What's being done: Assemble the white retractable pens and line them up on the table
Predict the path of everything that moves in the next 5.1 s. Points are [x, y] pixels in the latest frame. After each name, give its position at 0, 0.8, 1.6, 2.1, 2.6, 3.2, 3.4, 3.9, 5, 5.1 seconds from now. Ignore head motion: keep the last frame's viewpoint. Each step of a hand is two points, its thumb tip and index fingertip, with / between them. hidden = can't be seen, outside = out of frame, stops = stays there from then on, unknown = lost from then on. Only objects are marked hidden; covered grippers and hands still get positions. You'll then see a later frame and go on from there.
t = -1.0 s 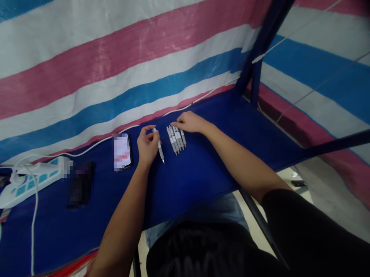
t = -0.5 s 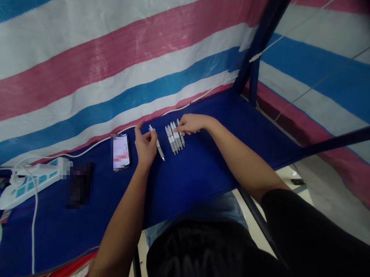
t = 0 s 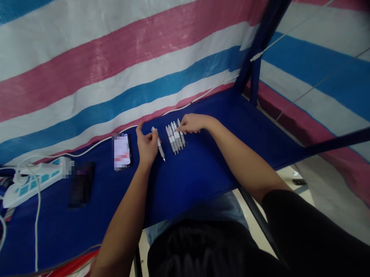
white retractable pen: [159, 145] [163, 135] [162, 142] [161, 147] [160, 148] [158, 143] stops
white retractable pen: [182, 133] [182, 133] [182, 133] [182, 133] [174, 136] [171, 127] [170, 127] [171, 122] [166, 124] [167, 124]
left hand: [157, 129]/[148, 122] [161, 121]/[158, 120] [160, 132]/[159, 129] [161, 133]/[159, 130] [158, 132]/[155, 130] [158, 130]/[157, 130] [160, 131]/[160, 130] [159, 131]/[160, 131] [153, 124]/[155, 121] [155, 125]/[157, 121]
right hand: [177, 130]/[186, 134] [179, 136]/[186, 137] [177, 139]/[185, 140] [171, 141]/[180, 141] [168, 143]/[174, 145] [170, 134]/[173, 138] [170, 132]/[172, 136] [171, 127]/[172, 129] [169, 125]/[174, 129] [171, 125]/[175, 132]

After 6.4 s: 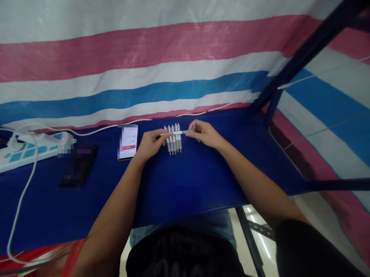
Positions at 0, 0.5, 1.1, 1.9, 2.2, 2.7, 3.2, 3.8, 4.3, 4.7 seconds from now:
left hand: [170, 134]/[170, 137] [171, 134]/[171, 137] [175, 139]/[174, 138] [174, 137]/[174, 138] [174, 137]/[175, 138] [175, 137]/[175, 139] [176, 135]/[176, 134] [172, 132]/[168, 129] stops
right hand: [185, 132]/[190, 133] [190, 126]/[192, 131] [195, 124]/[198, 119] [205, 113]/[212, 108] [204, 113]/[211, 110] [200, 117]/[204, 115] [192, 124]/[195, 121] [189, 129]/[191, 136] [187, 132]/[190, 138] [187, 131]/[190, 139]

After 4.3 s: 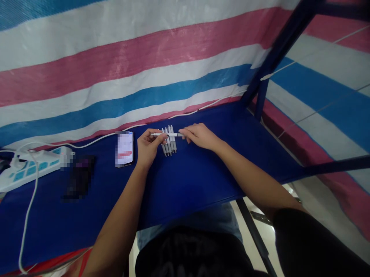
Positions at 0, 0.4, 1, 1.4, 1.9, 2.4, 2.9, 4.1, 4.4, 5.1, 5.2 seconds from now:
white retractable pen: [168, 135] [170, 134] [170, 139] [177, 140] [181, 130] [184, 130] [182, 131] [182, 132] [184, 129] [182, 133] [182, 132]
white retractable pen: [173, 139] [173, 139] [173, 139] [173, 139] [173, 139] [173, 139] [173, 139] [175, 135] [178, 135] [159, 127] [154, 126]
left hand: [166, 134]/[162, 133] [167, 134]/[163, 133] [166, 134]/[163, 136] [168, 134]/[162, 128] [163, 134]/[163, 137] [169, 138]/[170, 140] [165, 135]/[166, 138] [179, 143]/[175, 139] [179, 141]/[175, 143] [161, 128]/[163, 131] [157, 128]/[158, 131]
right hand: [179, 133]/[183, 138] [179, 131]/[183, 139] [177, 144]/[183, 148] [170, 141]/[173, 141] [174, 129]/[173, 117] [177, 127]/[177, 115] [177, 130]/[176, 117] [178, 130]/[177, 115] [181, 128]/[180, 112] [179, 133]/[176, 115] [179, 133]/[176, 116]

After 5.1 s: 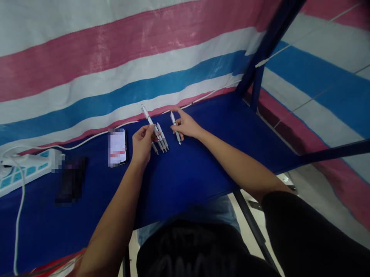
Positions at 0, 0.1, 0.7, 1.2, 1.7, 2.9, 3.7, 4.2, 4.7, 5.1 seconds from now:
white retractable pen: [151, 123] [146, 122] [146, 125] [152, 124] [158, 129] [159, 132] [158, 132] [157, 133] [152, 133] [149, 127]
left hand: [153, 123]/[155, 127] [149, 125]/[151, 128] [149, 127]/[149, 130] [152, 124]/[154, 124] [163, 131]/[157, 120] [162, 129]/[150, 115] [162, 130]/[148, 115] [160, 128]/[148, 118] [152, 124]/[140, 119] [147, 122]/[138, 118]
right hand: [173, 128]/[168, 110] [173, 128]/[168, 111] [173, 127]/[171, 108] [172, 124]/[172, 108] [172, 124]/[171, 108] [172, 125]/[169, 110] [171, 126]/[169, 108] [175, 126]/[172, 119] [169, 122]/[173, 124] [156, 131]/[163, 140]

